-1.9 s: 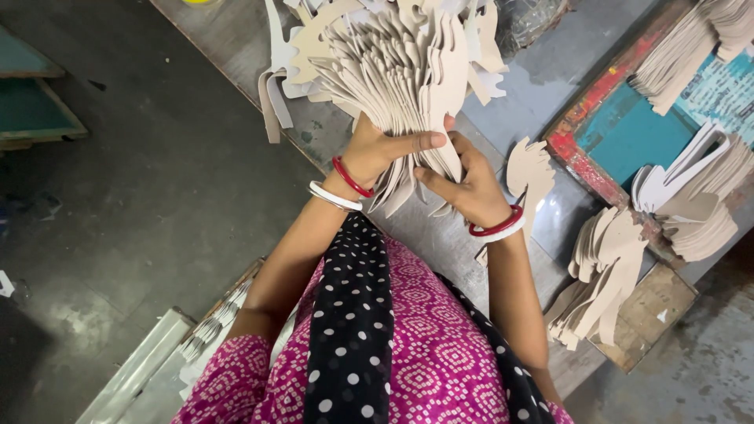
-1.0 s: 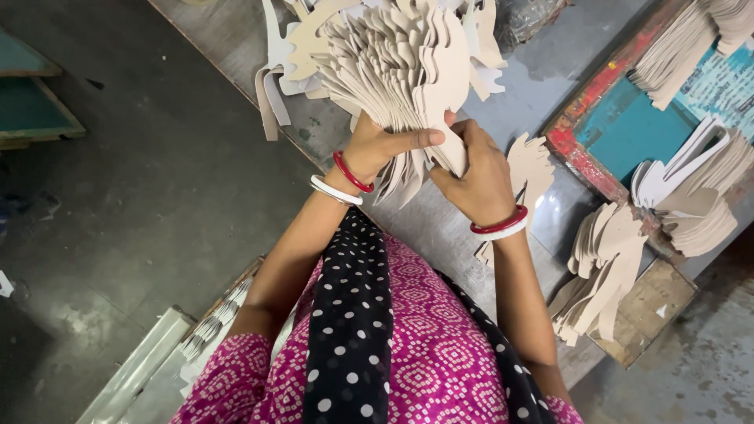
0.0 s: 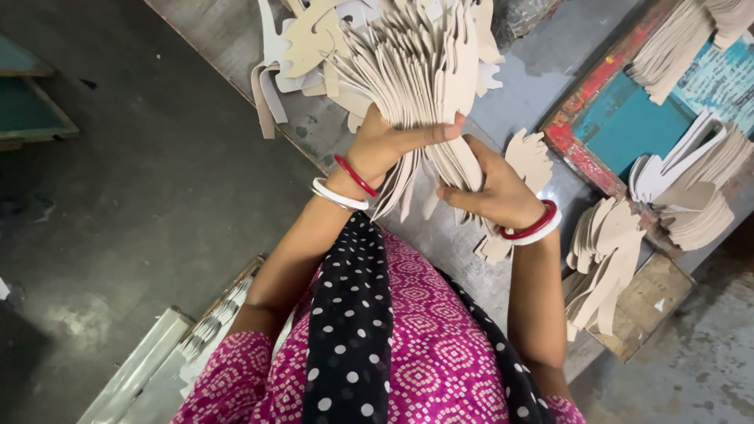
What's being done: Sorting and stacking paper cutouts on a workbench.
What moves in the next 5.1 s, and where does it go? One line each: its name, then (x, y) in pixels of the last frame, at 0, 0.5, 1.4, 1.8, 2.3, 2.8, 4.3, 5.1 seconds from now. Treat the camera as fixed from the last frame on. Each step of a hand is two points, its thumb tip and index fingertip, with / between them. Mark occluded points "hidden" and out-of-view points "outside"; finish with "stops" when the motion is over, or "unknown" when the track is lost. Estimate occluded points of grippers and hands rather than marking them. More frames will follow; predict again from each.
thick bundle of beige cutouts: (422, 104) (420, 107) (413, 89) (412, 89) (422, 92) (418, 95) (545, 162) (582, 127)
left hand: (451, 133)/(454, 105) (448, 129)/(448, 99) (441, 131)/(443, 99) (444, 122)/(443, 91) (446, 120)/(442, 88) (453, 125)/(453, 94) (507, 236)/(530, 187) (484, 200)/(505, 72)
right hand: (441, 193)/(440, 149) (425, 185)/(429, 155) (434, 175)/(448, 156) (408, 169)/(428, 139) (435, 178)/(442, 135) (407, 184)/(419, 137) (549, 189)/(491, 116) (528, 174)/(538, 104)

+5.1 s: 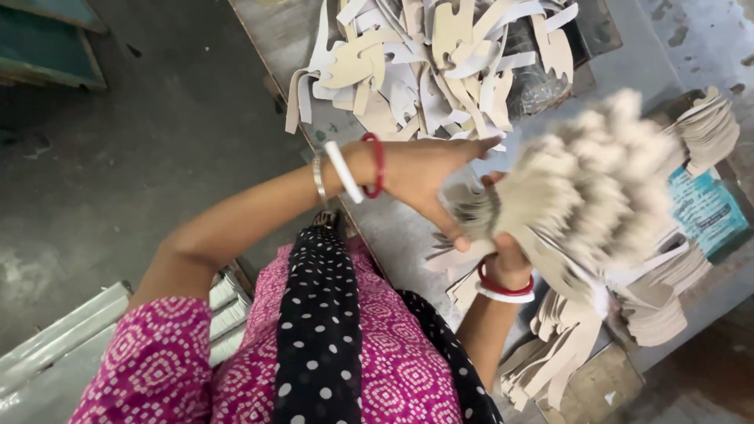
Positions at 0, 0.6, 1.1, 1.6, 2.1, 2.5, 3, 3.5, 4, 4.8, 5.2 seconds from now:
thick bundle of beige cutouts: (554, 206) (400, 189) (409, 202) (405, 205) (407, 186) (413, 185) (408, 193) (406, 193) (406, 185) stops
left hand: (456, 250)/(496, 143) (351, 211)/(355, 139) (361, 217)/(403, 147) (382, 230)/(393, 165) (381, 199)/(391, 151) (387, 204)/(398, 146) (389, 221)/(392, 152) (360, 214)/(349, 133) (383, 207)/(386, 145) (382, 229)/(393, 179) (377, 234)/(390, 180)
right hand: (499, 236)/(521, 178) (400, 219)/(408, 183) (405, 210)/(407, 183) (381, 231)/(406, 176) (384, 203)/(412, 176) (378, 216)/(415, 162) (382, 213)/(400, 162) (375, 205)/(402, 163) (375, 216)/(395, 168) (366, 212)/(396, 161) (364, 214)/(397, 163)

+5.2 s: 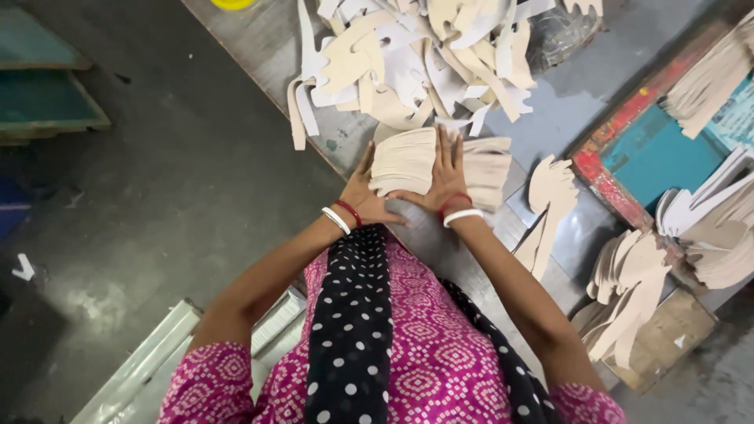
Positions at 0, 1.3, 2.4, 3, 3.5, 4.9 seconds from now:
left hand: (408, 223)/(413, 164) (407, 220)/(413, 176) (404, 228)/(407, 165) (402, 222)/(408, 181) (405, 213)/(407, 166) (427, 215)/(429, 137)

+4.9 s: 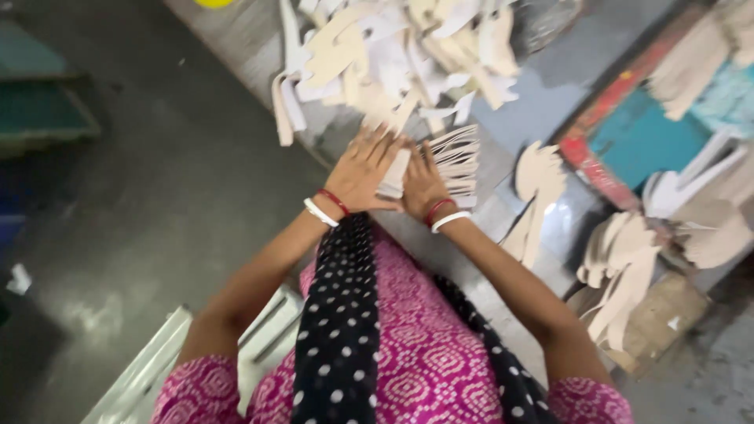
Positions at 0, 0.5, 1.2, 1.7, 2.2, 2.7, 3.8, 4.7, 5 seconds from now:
thick bundle of beige cutouts: (410, 168) (415, 172) (416, 175) (429, 174) (424, 184) (429, 182) (420, 179) (417, 181) (414, 183)
left hand: (408, 210)/(401, 131) (397, 196)/(392, 145) (399, 200)/(393, 154) (410, 196)/(405, 150) (404, 200)/(400, 155) (409, 198)/(403, 151) (395, 198)/(403, 148) (395, 197)/(399, 152) (389, 198)/(396, 147)
right hand: (381, 195)/(400, 147) (426, 198)/(436, 152) (428, 200)/(443, 161) (436, 195)/(462, 154) (460, 205)/(454, 191) (457, 203)/(459, 180) (414, 212)/(446, 158) (396, 200)/(413, 156) (393, 203)/(406, 168)

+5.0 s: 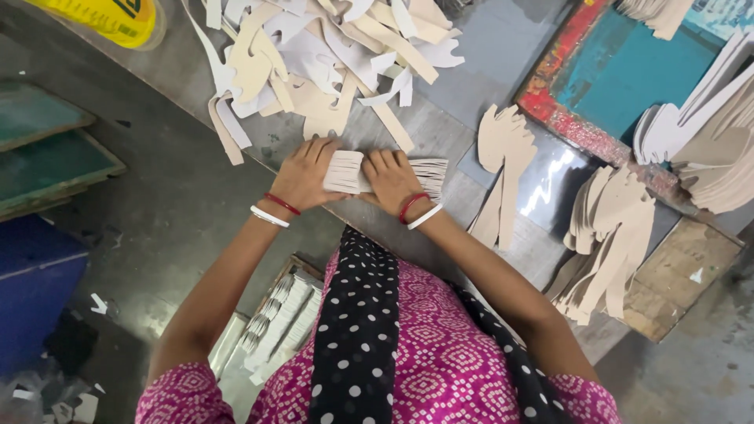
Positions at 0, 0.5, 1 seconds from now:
right hand: (358, 199)/(365, 159) (346, 194)/(357, 144) (371, 190)/(374, 153)

